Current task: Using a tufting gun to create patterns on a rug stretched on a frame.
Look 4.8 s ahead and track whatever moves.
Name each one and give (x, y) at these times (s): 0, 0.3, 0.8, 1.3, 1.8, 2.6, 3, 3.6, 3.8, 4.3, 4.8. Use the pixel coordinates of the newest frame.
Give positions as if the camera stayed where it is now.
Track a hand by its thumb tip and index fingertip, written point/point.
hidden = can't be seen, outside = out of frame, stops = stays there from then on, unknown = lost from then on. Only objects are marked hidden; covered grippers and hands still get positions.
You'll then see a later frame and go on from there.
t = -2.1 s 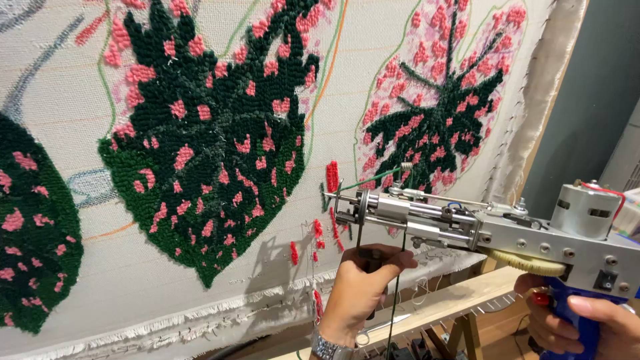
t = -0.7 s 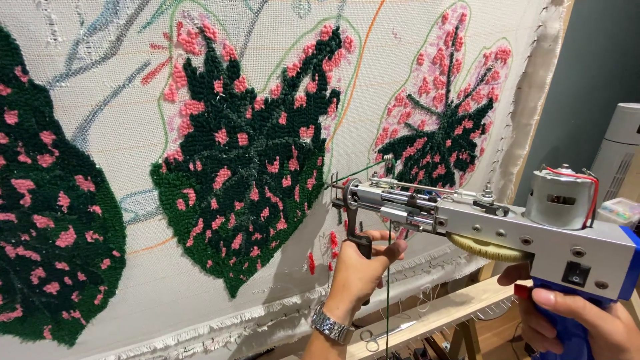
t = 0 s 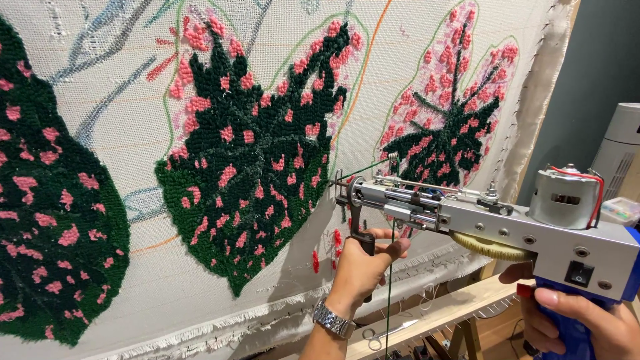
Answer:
silver and blue tufting gun: (485, 223) (487, 225) (462, 218) (435, 220) (434, 212) (436, 202) (435, 202) (474, 212) (508, 216) (524, 219) (495, 224)
green yarn strand: (392, 234) (392, 234) (381, 230) (374, 228) (389, 244) (376, 231) (378, 221) (389, 229) (405, 228) (409, 229) (400, 238)
left hand: (406, 243)/(400, 240) (407, 244)/(397, 241) (392, 234)/(384, 229) (372, 228)/(370, 228) (372, 219)/(368, 213) (370, 210)/(365, 202) (369, 209)/(359, 200) (385, 225)/(386, 204) (407, 236)/(421, 226) (410, 247)/(420, 247) (399, 250)/(414, 249)
right hand: (540, 294)/(518, 277) (541, 293)/(522, 280) (515, 295)/(507, 286) (467, 289)/(467, 277) (465, 280)/(460, 276) (461, 274)/(453, 270) (460, 273)/(448, 266) (522, 289)/(505, 267) (570, 300)/(533, 279) (581, 303)/(537, 279) (547, 301)/(520, 283)

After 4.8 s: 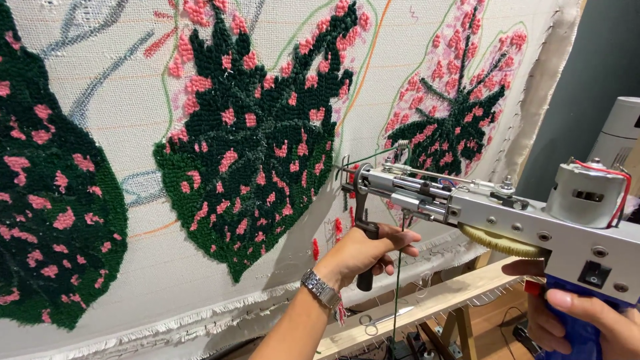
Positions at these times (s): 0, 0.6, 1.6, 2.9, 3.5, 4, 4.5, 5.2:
silver and blue tufting gun: (500, 216) (494, 208) (450, 201) (452, 180) (452, 167) (506, 190) (543, 191) (515, 213)
green yarn strand: (403, 228) (398, 222) (376, 213) (382, 210) (379, 192) (399, 211) (411, 216) (411, 224)
left hand: (402, 240)/(417, 239) (400, 233)/(411, 235) (384, 210)/(384, 218) (379, 189)/(382, 187) (380, 179)/(380, 175) (401, 204)/(416, 201) (419, 210)/(428, 211) (410, 239)/(423, 241)
right hand: (548, 294)/(520, 274) (546, 282)/(517, 267) (485, 268)/(482, 261) (486, 252)/(471, 246) (486, 241)/(469, 236) (560, 274)/(527, 258) (596, 276)/(536, 247) (569, 296)/(534, 278)

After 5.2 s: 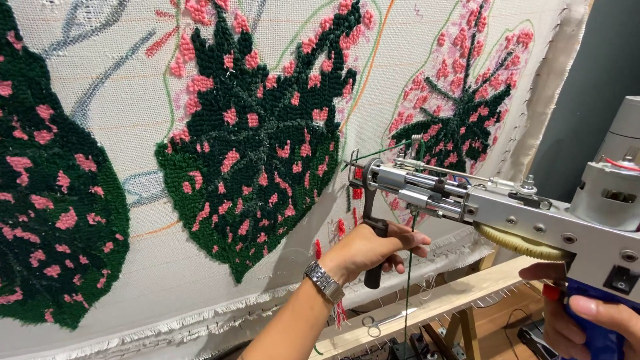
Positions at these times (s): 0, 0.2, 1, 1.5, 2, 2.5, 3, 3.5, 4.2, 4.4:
silver and blue tufting gun: (518, 214) (515, 214) (479, 205) (453, 196) (461, 187) (471, 177) (496, 181) (552, 211) (545, 208) (544, 210)
green yarn strand: (413, 225) (411, 226) (392, 217) (380, 213) (420, 222) (405, 215) (405, 220) (436, 211) (430, 220) (424, 219)
left hand: (412, 240)/(425, 242) (411, 242)/(423, 244) (401, 221)/(404, 231) (388, 204)/(388, 213) (387, 204)/(391, 201) (390, 190)/(397, 190) (398, 201)/(411, 188) (434, 224)/(445, 226) (420, 229)/(441, 223) (420, 230)/(439, 229)
right hand: (572, 298)/(537, 279) (571, 298)/(533, 278) (531, 282)/(509, 262) (493, 270)/(484, 262) (500, 261)/(486, 256) (510, 252)/(491, 242) (542, 267)/(509, 254) (602, 297)/(542, 261) (594, 293)/(538, 268) (599, 297)/(531, 256)

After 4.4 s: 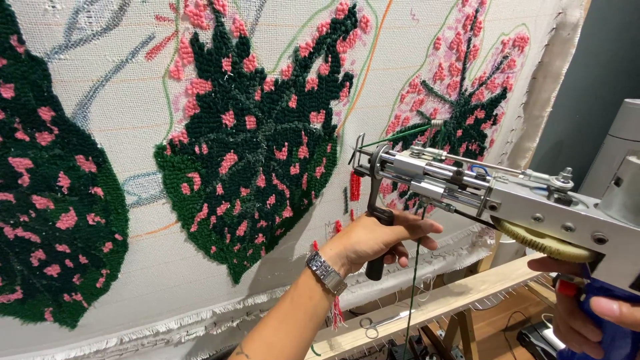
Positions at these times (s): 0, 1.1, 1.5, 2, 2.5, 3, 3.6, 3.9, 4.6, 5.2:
silver and blue tufting gun: (540, 211) (480, 198) (449, 192) (459, 187) (467, 175) (527, 202) (540, 208) (540, 208) (553, 214) (562, 217)
green yarn strand: (422, 220) (396, 212) (383, 210) (409, 222) (429, 222) (438, 211) (442, 215) (445, 215) (442, 216) (467, 216)
left hand: (418, 231)/(436, 230) (403, 221)/(403, 232) (388, 203)/(391, 212) (387, 200)/(394, 200) (392, 188)/(397, 189) (411, 218)/(431, 200) (418, 225)/(438, 214) (424, 229)/(439, 218) (437, 234)/(448, 229) (351, 148)/(362, 138)
right hand: (595, 297)/(528, 257) (533, 275)/(508, 249) (489, 266)/(479, 257) (500, 268)/(486, 256) (511, 255)/(491, 242) (571, 283)/(531, 253) (598, 297)/(545, 270) (597, 295)/(543, 273) (610, 307)/(550, 282) (634, 310)/(567, 280)

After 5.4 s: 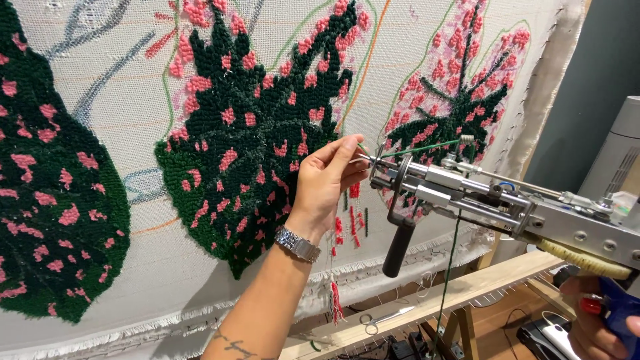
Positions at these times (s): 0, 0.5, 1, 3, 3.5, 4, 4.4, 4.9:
silver and blue tufting gun: (565, 228) (566, 230) (551, 235) hidden (557, 253) (556, 247) (560, 246) (576, 253)
green yarn strand: (458, 220) (454, 223) (437, 229) (467, 251) (468, 258) (465, 249) (465, 249) (484, 252)
left hand: (347, 143)/(361, 138) (417, 239)/(432, 213) (432, 251)/(450, 240) (372, 184)/(379, 183) (449, 259)/(466, 223) (454, 258)/(460, 272) (459, 259)/(465, 268) (387, 203)/(403, 187)
right hand: (631, 322)/(562, 290) (621, 315)/(553, 289) (600, 321)/(549, 307) unknown

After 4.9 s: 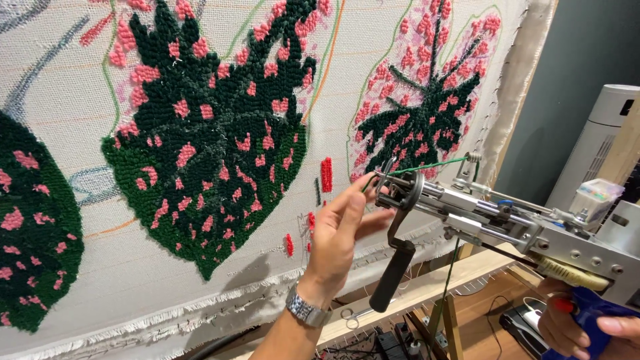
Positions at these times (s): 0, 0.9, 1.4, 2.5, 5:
silver and blue tufting gun: (552, 241) (541, 237) (535, 234) (549, 243) (485, 210)
green yarn strand: (457, 246) (449, 240) (443, 238) (449, 243) (395, 231)
left hand: (359, 199)/(377, 182) (385, 222)/(405, 205) (433, 255)/(428, 228) (350, 188)/(362, 179) (395, 236)/(405, 233)
right hand: (600, 319)/(537, 287) (592, 313)/(533, 279) (581, 309)/(530, 293) (594, 312)/(537, 287) (467, 231)/(466, 195)

